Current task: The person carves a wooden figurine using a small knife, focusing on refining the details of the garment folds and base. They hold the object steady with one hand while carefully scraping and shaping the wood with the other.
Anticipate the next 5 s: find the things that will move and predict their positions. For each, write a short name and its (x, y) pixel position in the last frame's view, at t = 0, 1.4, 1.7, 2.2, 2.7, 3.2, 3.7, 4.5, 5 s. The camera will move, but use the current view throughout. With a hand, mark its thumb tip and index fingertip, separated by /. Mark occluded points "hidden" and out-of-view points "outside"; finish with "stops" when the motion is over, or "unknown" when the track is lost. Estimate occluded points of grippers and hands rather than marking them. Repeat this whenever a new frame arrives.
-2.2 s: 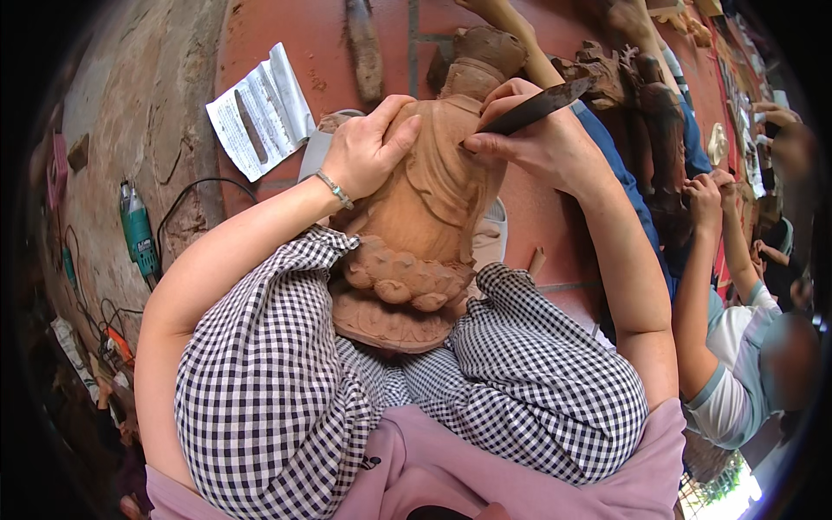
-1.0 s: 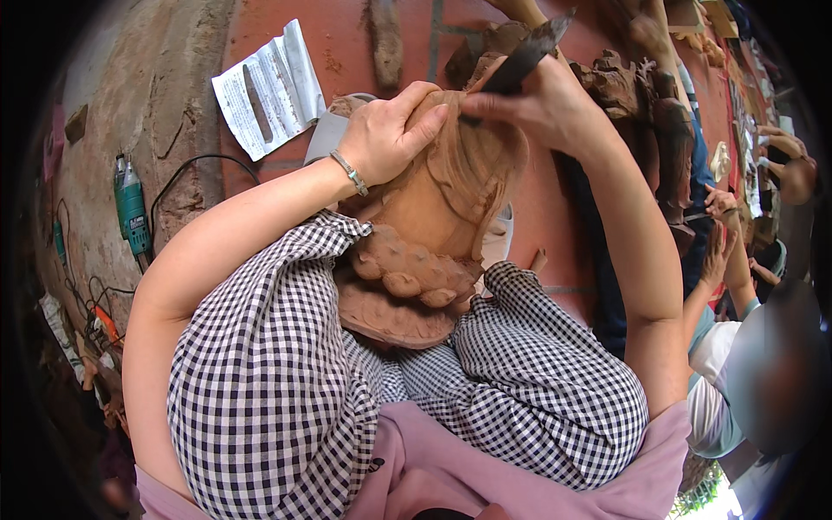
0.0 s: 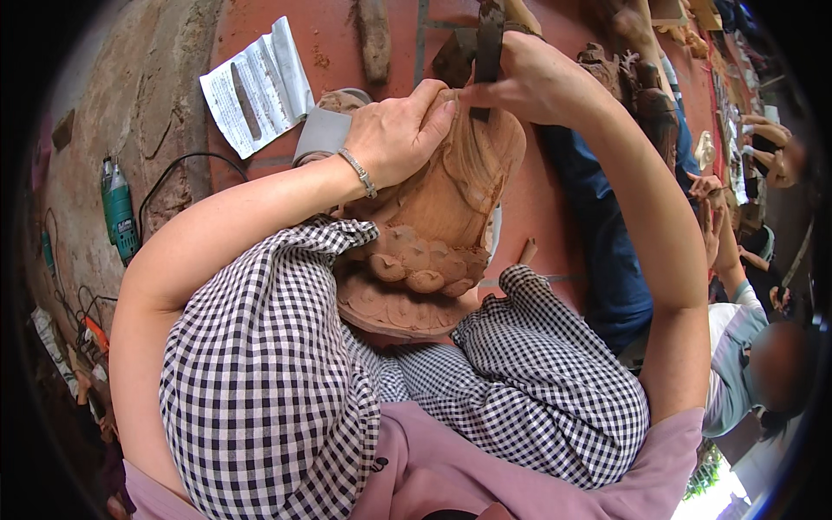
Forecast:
flat steel carving knife: (489, 49) (495, 45) (572, 138) (508, 202) (513, 225) (519, 233) (508, 213) (531, 226) (522, 203)
left hand: (450, 106)/(441, 92) (445, 109)/(436, 89) (451, 110)/(439, 89) (448, 109)/(437, 90) (441, 110)/(428, 89) (444, 110)/(432, 88) (440, 108)/(429, 86) (436, 109)/(428, 88) (431, 106)/(423, 87)
right hand: (470, 94)/(484, 83) (460, 92)/(459, 76) (521, 120)/(531, 110) (480, 173)/(487, 161) (487, 201)/(493, 195) (493, 212)/(502, 205) (480, 199)/(488, 184) (495, 201)/(501, 192) (483, 180)/(489, 170)

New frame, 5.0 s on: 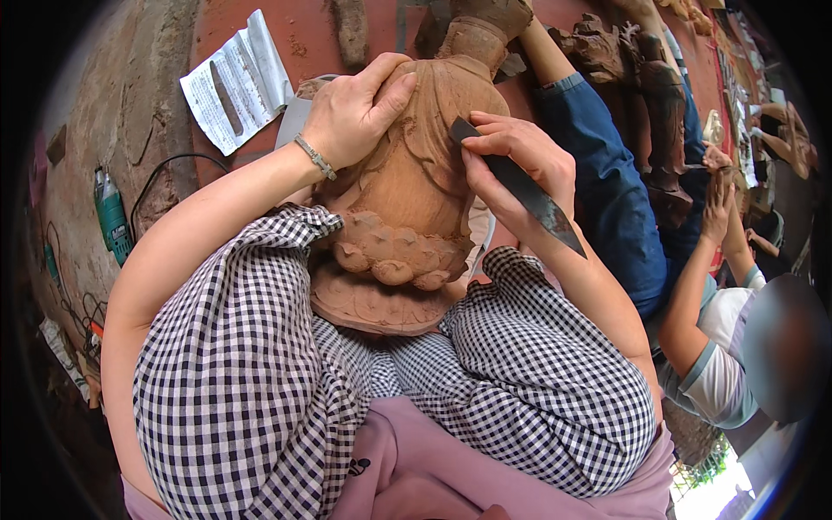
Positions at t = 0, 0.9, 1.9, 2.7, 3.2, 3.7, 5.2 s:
flat steel carving knife: (516, 182) (501, 195) (514, 217) (514, 126) (509, 107) (507, 68) (530, 77)
left hand: (411, 80)/(404, 62) (408, 82)/(400, 62) (401, 76)/(401, 60) (393, 72)/(391, 55) (397, 72)/(394, 56) stops
right hand: (471, 157)/(477, 146) (463, 168)/(469, 152) (488, 198)/(488, 186) (489, 155)/(470, 132) (481, 154)/(460, 133) (490, 112)/(455, 110) (470, 107)/(467, 91)

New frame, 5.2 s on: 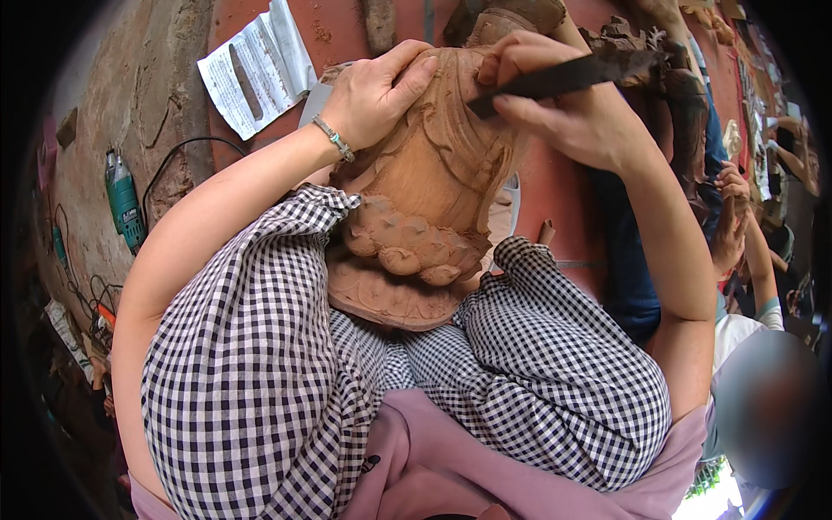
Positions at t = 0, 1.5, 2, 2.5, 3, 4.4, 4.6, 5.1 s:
flat steel carving knife: (562, 78) (540, 47) (541, 71) (535, 64) (578, 110) (537, 213) (544, 216) (532, 210)
right hand: (500, 104)/(497, 88) (493, 88)/(490, 64) (507, 121)/(506, 96) (497, 110)/(497, 98) (518, 128)/(529, 125) (504, 180)/(511, 178) (505, 183)/(513, 178) (494, 181)/(501, 173)

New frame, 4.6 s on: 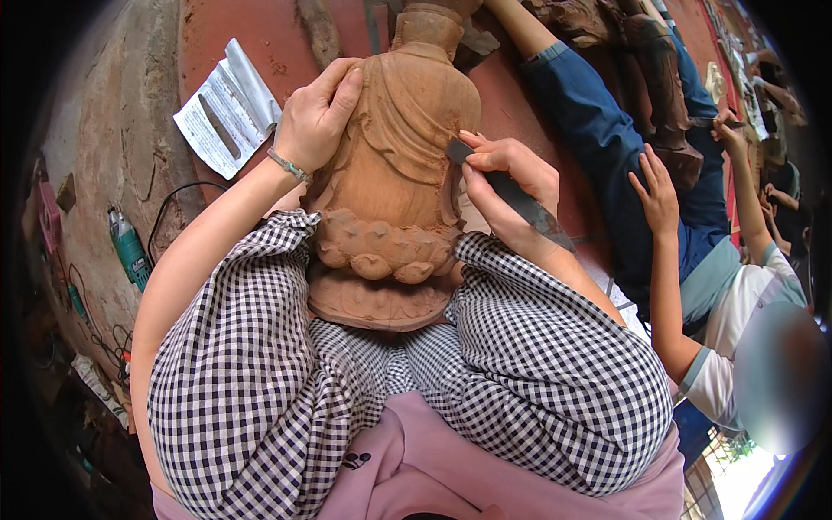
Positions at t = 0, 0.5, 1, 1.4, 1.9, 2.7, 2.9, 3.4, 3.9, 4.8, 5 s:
flat steel carving knife: (511, 194) (497, 190) (530, 186) (525, 176) (513, 156) (539, 123) (530, 112) (523, 79) (541, 56) (522, 34) (518, 31)
left hand: (356, 74)/(361, 66) (355, 74)/(361, 65) (357, 74)/(363, 66) (357, 76)/(361, 67) (404, 104)/(404, 47) (401, 122)/(423, 86) (408, 121)/(406, 48) (411, 121)/(412, 50) (416, 122)/(410, 47) (413, 121)/(405, 49) (409, 119)/(406, 49)
right hand: (463, 169)/(469, 162) (451, 169)/(457, 159) (480, 154)/(486, 149) (477, 143)/(484, 141) (463, 134)/(471, 125) (471, 108)/(480, 108) (456, 107)/(469, 99) (464, 80)/(468, 77) (474, 61)/(472, 70) (456, 50)/(454, 62) (452, 52)/(451, 62)

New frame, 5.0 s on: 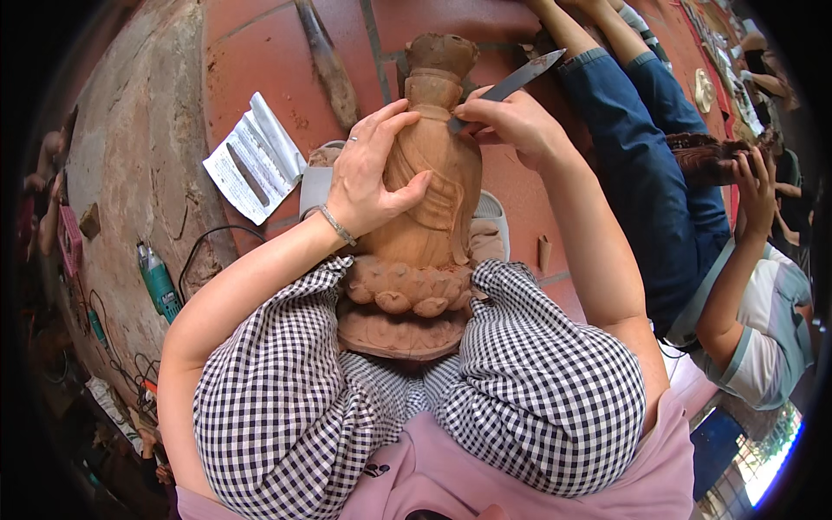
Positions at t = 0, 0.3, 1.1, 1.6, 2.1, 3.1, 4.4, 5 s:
flat steel carving knife: (508, 86) (522, 93) (531, 105) (517, 121) (500, 136) (499, 136) (515, 107) (505, 103)
right hand: (453, 111)/(454, 119) (472, 108)/(468, 116) (469, 120)/(470, 123) (454, 132)/(460, 134) (451, 142)/(452, 138) (452, 148)/(453, 143) (458, 125)/(461, 131) (458, 124)/(468, 136)

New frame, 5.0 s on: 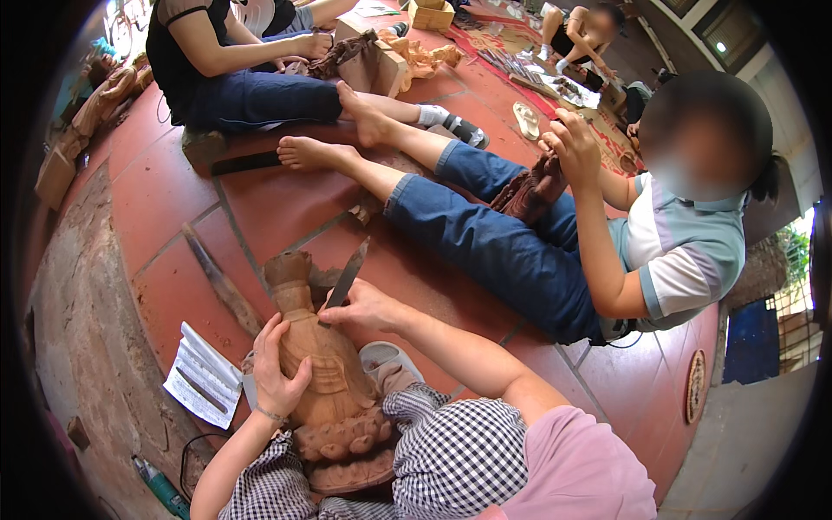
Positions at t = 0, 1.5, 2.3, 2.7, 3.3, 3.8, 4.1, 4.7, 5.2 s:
flat steel carving knife: (346, 278) (346, 285) (358, 264) (311, 288) (278, 267) (293, 275) (285, 279) (261, 299) (276, 297)
right hand: (322, 312)/(333, 316) (323, 322)/(327, 318) (333, 303)/(337, 297) (326, 329)/(310, 318) (297, 314)/(291, 307) (307, 322)/(293, 314) (305, 329)/(282, 318) (295, 334)/(283, 319) (299, 339)/(286, 326)

